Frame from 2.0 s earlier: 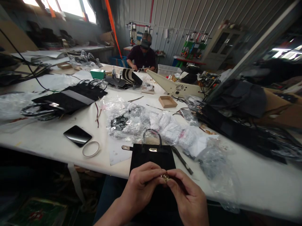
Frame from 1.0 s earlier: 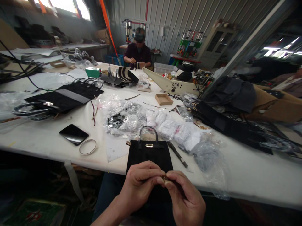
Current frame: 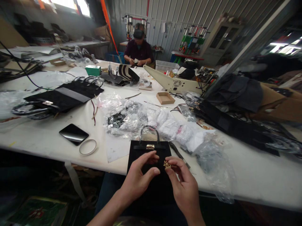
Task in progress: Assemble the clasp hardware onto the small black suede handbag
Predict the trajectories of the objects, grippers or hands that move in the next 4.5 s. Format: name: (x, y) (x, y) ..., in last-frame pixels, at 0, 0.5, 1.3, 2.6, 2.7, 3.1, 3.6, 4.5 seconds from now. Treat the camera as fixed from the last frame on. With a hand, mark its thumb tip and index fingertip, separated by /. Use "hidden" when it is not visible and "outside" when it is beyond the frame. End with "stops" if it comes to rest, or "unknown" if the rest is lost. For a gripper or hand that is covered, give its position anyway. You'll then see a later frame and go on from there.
small black suede handbag panel: (150, 163) (149, 167) (148, 168) (151, 174) (150, 175) (150, 175) stops
gold twist-lock clasp: (167, 164) (159, 154) (172, 152) (158, 153) (158, 152) (157, 154) stops
left hand: (157, 168)/(156, 153) (141, 148)/(140, 148) (137, 147)/(136, 144) (147, 149)/(146, 145) stops
right hand: (168, 168)/(168, 164) (158, 155)/(158, 154) (171, 153)/(173, 153) (159, 152)/(155, 149) (159, 152)/(154, 149) (158, 153)/(155, 151) (158, 154)/(154, 154) (156, 155)/(152, 159)

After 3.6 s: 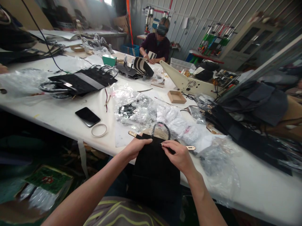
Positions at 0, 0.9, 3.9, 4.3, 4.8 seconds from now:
gold twist-lock clasp: (162, 145) (161, 146) hidden (160, 139) (159, 141)
small gold strap loop: hidden hidden hidden (164, 146) (154, 146)
right hand: (165, 146)/(161, 146) (162, 148)/(158, 151) (223, 118)/(225, 116) (168, 147)/(166, 145) (156, 148)/(156, 145)

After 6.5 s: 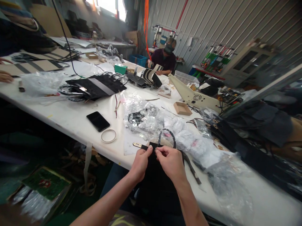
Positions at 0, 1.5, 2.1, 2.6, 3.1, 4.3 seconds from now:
small black suede handbag panel: (160, 176) hidden (168, 174) (166, 179) (164, 182) (165, 186)
gold twist-lock clasp: hidden hidden (169, 155) (168, 156) (168, 157) (171, 164)
small gold strap loop: hidden hidden hidden (198, 155) (174, 171) (184, 167)
right hand: (157, 150)/(155, 152) (217, 139)/(217, 140) (222, 139)/(220, 141) (207, 155)/(204, 153) (178, 173)/(172, 167) (185, 166)/(183, 165)

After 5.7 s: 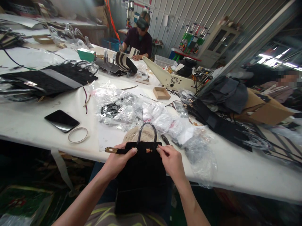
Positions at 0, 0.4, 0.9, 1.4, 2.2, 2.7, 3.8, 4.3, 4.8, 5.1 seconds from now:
small black suede handbag panel: (142, 173) (145, 180) (144, 184) (144, 185) (139, 179) (134, 182) (155, 183) (163, 195) (176, 216) outside
gold twist-lock clasp: (149, 151) (150, 158) (148, 161) (146, 161) (142, 156) (141, 158) hidden hidden hidden hidden
small gold strap loop: (158, 148) (167, 157) (164, 160) (163, 159) (159, 153) (155, 154) hidden hidden hidden hidden
left hand: (138, 149)/(139, 150) (136, 155)/(138, 154) (133, 160)/(136, 156) (133, 159)/(134, 158) (128, 156)/(130, 154) (128, 158)/(132, 152) (132, 206)/(154, 159) unknown
right hand: (159, 149)/(159, 147) (167, 157)/(167, 150) (164, 163)/(162, 157) (163, 160)/(162, 157) (160, 156)/(166, 145) (135, 172)/(139, 158) (120, 204)/(165, 169) unknown

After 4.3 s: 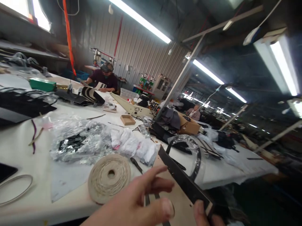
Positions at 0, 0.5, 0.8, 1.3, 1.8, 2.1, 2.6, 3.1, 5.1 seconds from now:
small black suede handbag panel: (130, 200) (137, 205) (142, 208) (118, 208) (113, 201) (112, 193) (112, 197) (111, 194) (108, 184)
left hand: (171, 203)/(167, 166) (143, 209)/(154, 147) (109, 219)/(112, 222) (89, 195)/(97, 181) (97, 183)/(92, 186) (97, 173)/(92, 174) (97, 174)/(94, 174) (98, 174)/(99, 169) (90, 180)/(96, 171)

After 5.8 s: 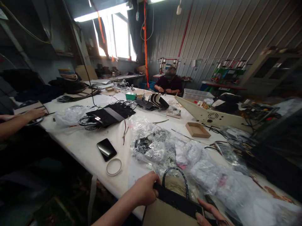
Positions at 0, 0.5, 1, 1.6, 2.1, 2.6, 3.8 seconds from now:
small black suede handbag panel: (170, 215) (167, 213) (162, 206) (160, 201) outside outside outside
small metal backing plate: hidden hidden hidden (145, 141) (182, 191) (185, 213) (190, 217)
left hand: (155, 196)/(161, 187) (154, 199)/(161, 188) (153, 200)/(160, 189) (153, 199)/(161, 188) (156, 193)/(161, 188) (167, 199)/(162, 190) (175, 214)/(177, 210)

